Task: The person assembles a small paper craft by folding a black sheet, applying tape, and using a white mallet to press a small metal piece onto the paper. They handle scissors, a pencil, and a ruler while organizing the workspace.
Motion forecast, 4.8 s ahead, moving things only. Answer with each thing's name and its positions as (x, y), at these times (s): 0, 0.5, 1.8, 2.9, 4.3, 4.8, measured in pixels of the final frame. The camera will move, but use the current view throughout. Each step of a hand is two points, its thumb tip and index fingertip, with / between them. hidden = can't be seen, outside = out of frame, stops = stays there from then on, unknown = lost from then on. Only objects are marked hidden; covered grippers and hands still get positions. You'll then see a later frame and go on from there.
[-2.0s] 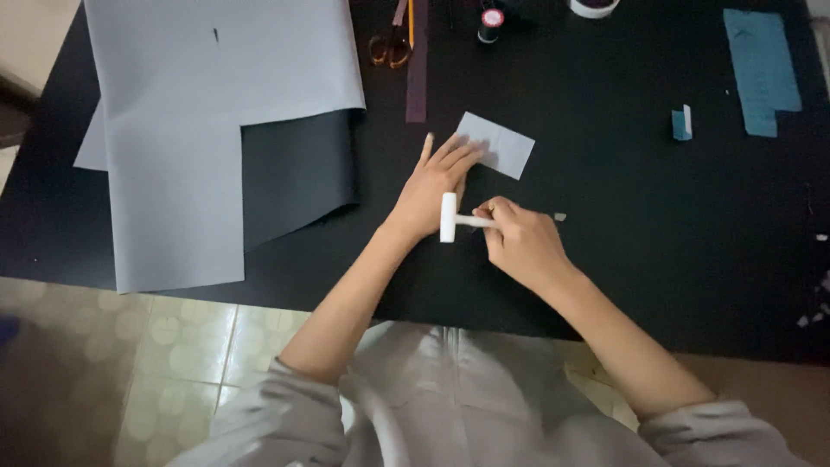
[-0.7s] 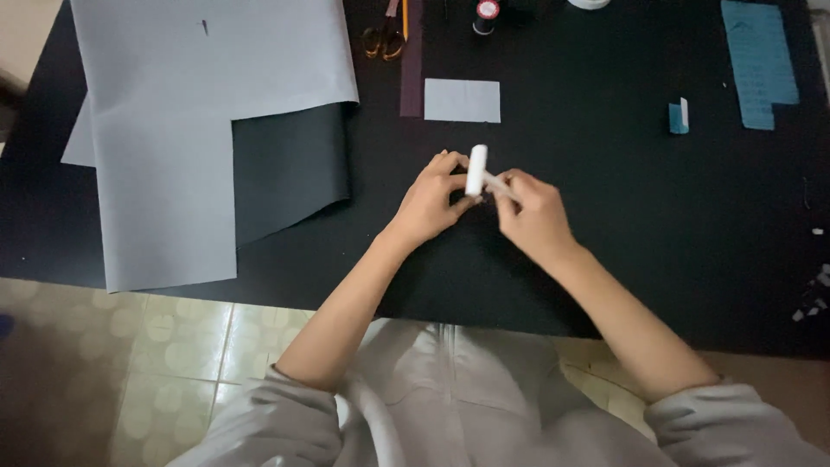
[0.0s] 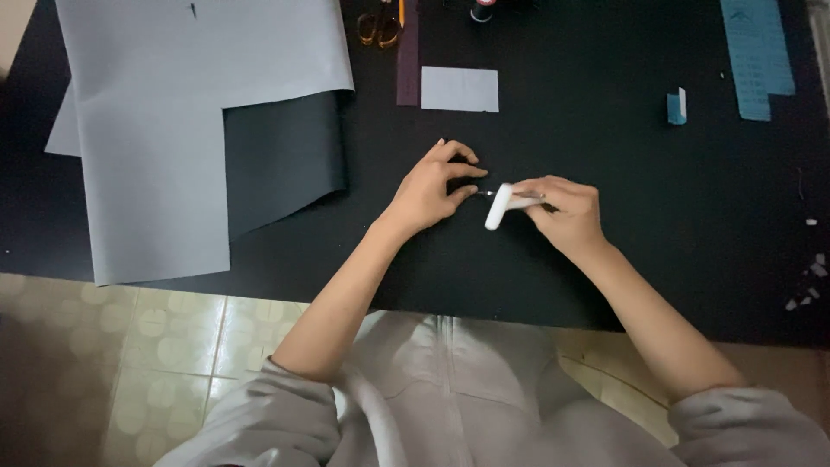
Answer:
white mallet: (511, 204) (473, 249) (465, 179) (478, 180) (570, 154) (551, 164)
thin metal punch tool: (490, 193) (486, 202) (488, 157) (500, 159) (504, 168) (503, 173)
left hand: (476, 190)/(483, 176) (475, 190)/(482, 175) (479, 187)/(485, 175) (484, 187)/(491, 172) (504, 185)/(503, 181) (504, 188)/(503, 182)
right hand: (516, 193)/(512, 189) (489, 224)/(486, 212) (483, 169)/(510, 169) (498, 175)/(507, 169) (581, 192)/(574, 182) (573, 199)/(571, 180)

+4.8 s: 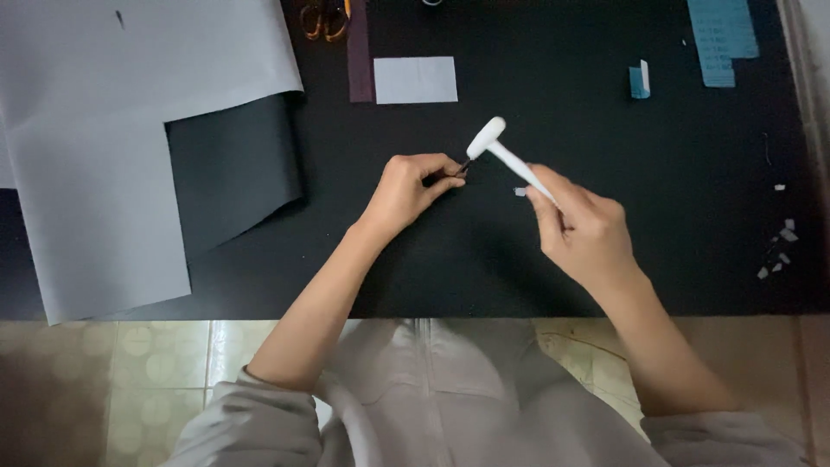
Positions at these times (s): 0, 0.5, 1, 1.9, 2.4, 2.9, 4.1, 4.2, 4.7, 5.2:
white mallet: (507, 157) (501, 161) (501, 165) (503, 178) (531, 170) (553, 144) (493, 178) (512, 166) (562, 166) (460, 168)
left hand: (465, 183)/(464, 177) (465, 180)/(466, 177) (465, 185)/(465, 180) (464, 184)/(466, 179) (464, 183)/(465, 178) (465, 182)/(463, 175) (463, 182)/(462, 177) (465, 182)/(462, 177) (465, 180)/(465, 174) (436, 169)/(451, 161)
right hand: (532, 192)/(529, 172) (531, 198)/(528, 174) (531, 201)/(526, 178) (529, 214)/(527, 208) (546, 221)/(547, 210) (560, 201)/(551, 203) (524, 223)/(530, 225) (543, 214)/(545, 214) (523, 172)/(523, 156) (473, 165)/(465, 165)

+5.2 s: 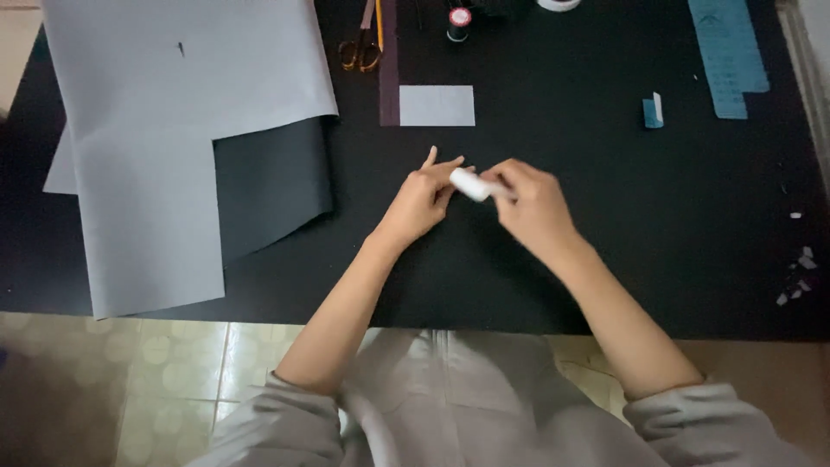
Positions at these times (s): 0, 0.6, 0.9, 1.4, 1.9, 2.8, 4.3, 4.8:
white mallet: (481, 187) (470, 179) (516, 170) (477, 177) (455, 188) (496, 165) (452, 200) (457, 199)
thin metal punch tool: (483, 187) (477, 189) (492, 188) hidden hidden (484, 189) (467, 174) (477, 177)
right hand: (494, 184)/(486, 183) (488, 182)/(485, 180) (514, 184)/(510, 179) (488, 174)/(489, 182) (477, 185)/(477, 192) (495, 180)/(497, 181) (473, 191)/(477, 185) (482, 191)/(494, 188)

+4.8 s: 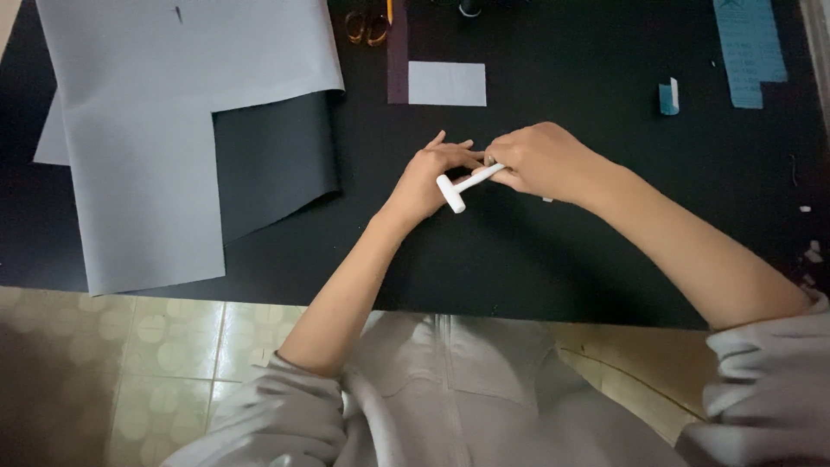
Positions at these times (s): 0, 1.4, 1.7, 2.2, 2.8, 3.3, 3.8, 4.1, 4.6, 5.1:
white mallet: (467, 183) (496, 160) (581, 134) (556, 160) (554, 160) (541, 165) (538, 147) (520, 146) (467, 168) (505, 166)
thin metal punch tool: (489, 161) (508, 168) (508, 161) (508, 169) (508, 170) (507, 171) (505, 177) hidden hidden hidden
left hand: (477, 183)/(482, 167) (504, 186)/(499, 172) (507, 184)/(505, 175) (505, 185)/(508, 179) (506, 186)/(509, 180) (507, 186)/(508, 179) (503, 190)/(504, 181) (490, 173)/(504, 163) (484, 186)/(493, 169) (480, 173)/(492, 165)
right hand: (493, 175)/(506, 173) (511, 167)/(511, 174) (566, 178)/(559, 165) (576, 206)/(568, 198) (573, 204)/(571, 195) (554, 210)/(552, 197) (509, 169)/(514, 170) (511, 163)/(521, 168) (487, 180)/(487, 176) (512, 168)/(510, 172)

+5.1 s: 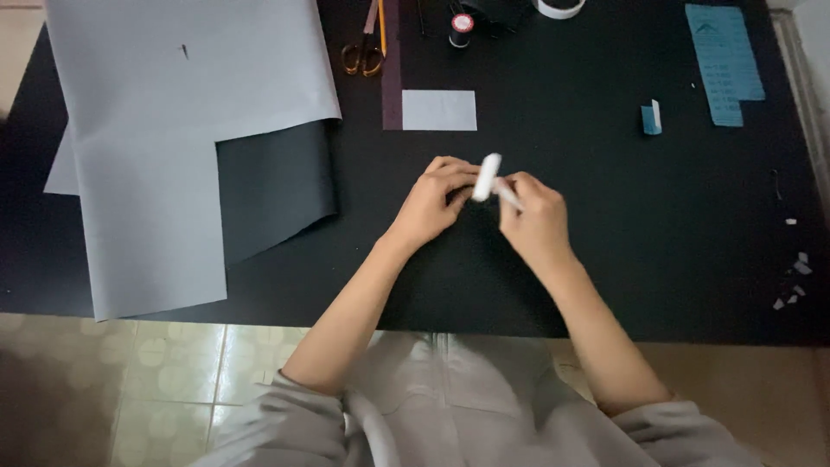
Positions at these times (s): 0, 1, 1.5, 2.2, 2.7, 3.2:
white mallet: (497, 185) (485, 187) (489, 191) (517, 175) (547, 188) (494, 252)
left hand: (473, 192)/(484, 185) (480, 210)/(484, 199) (479, 212)/(487, 194) (478, 201)/(479, 183) stops
right hand: (504, 188)/(502, 191) (507, 195)/(498, 194) (500, 191)/(498, 198) (511, 177)/(517, 191) (515, 186)/(514, 193) (490, 226)/(492, 215)

